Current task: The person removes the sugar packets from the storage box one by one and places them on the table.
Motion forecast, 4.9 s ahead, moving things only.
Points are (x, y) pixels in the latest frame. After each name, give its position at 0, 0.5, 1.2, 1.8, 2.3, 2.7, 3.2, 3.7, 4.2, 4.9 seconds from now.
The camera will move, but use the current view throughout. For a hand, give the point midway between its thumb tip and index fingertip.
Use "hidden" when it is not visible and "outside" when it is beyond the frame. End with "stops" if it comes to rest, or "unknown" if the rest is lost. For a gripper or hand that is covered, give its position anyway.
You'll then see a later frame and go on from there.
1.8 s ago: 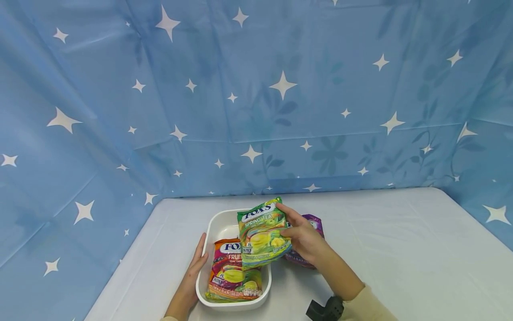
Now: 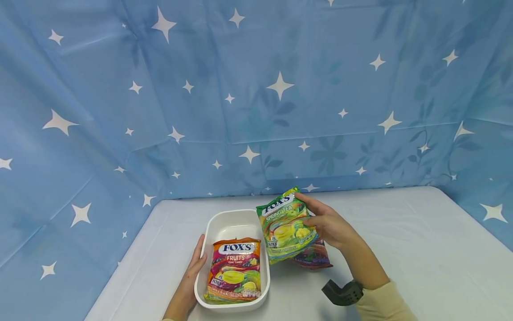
green Fox's candy packet: (287, 226) (298, 223) (316, 221) (335, 222) (347, 224) (351, 225) (351, 230) (354, 233) (358, 235) (360, 236)
right hand: (303, 209) (314, 205) (331, 202) (350, 202) (361, 204) (363, 206) (360, 211) (364, 214) (372, 216) (376, 219)

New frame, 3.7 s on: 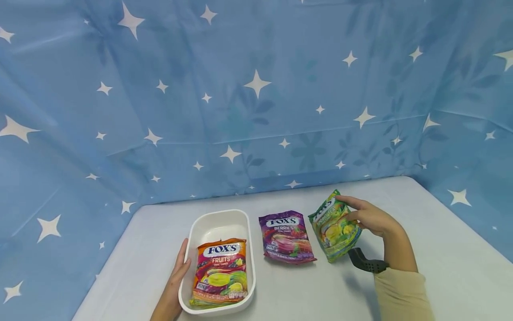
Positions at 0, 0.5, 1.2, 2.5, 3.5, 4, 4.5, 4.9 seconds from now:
right hand: (344, 207) (352, 209) (356, 211) (356, 214) (356, 222) (284, 209) (239, 219) (221, 226)

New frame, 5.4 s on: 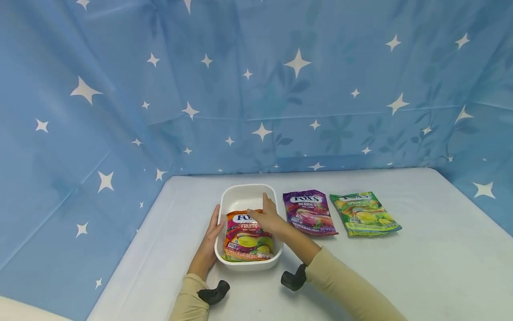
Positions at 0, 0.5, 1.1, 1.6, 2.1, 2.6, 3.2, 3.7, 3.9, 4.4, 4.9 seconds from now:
red-orange Fox's Fruits candy packet: (248, 236) (248, 236) (245, 231) (245, 229) (245, 228) (247, 229) (249, 224) (253, 223) (256, 223) (267, 227) (278, 228)
right hand: (261, 202) (266, 203) (259, 206) (254, 209) (253, 212) (255, 214) (260, 209) (264, 207) (267, 207) (279, 210) (289, 212)

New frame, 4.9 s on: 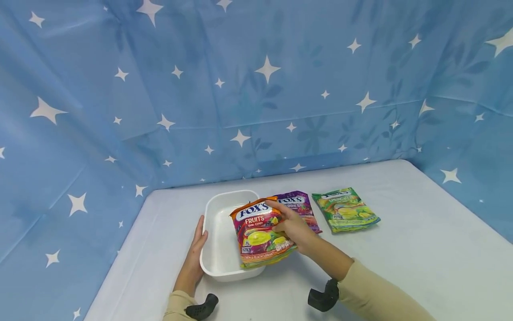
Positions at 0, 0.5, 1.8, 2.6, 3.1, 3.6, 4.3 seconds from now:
red-orange Fox's Fruits candy packet: (263, 233) (278, 233) (299, 249) (314, 268) (325, 275) (335, 271) (334, 266)
right hand: (273, 215) (288, 215) (309, 228) (324, 247) (337, 254) (351, 262) (352, 265)

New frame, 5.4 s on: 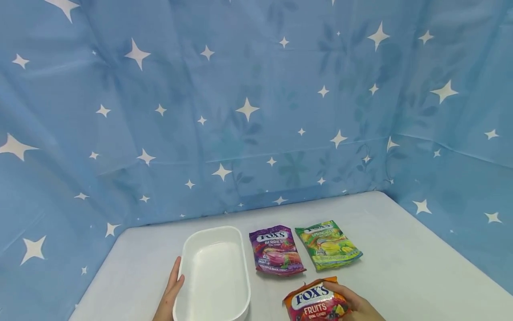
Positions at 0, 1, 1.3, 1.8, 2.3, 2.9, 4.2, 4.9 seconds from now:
red-orange Fox's Fruits candy packet: (317, 306) outside outside outside outside outside outside hidden

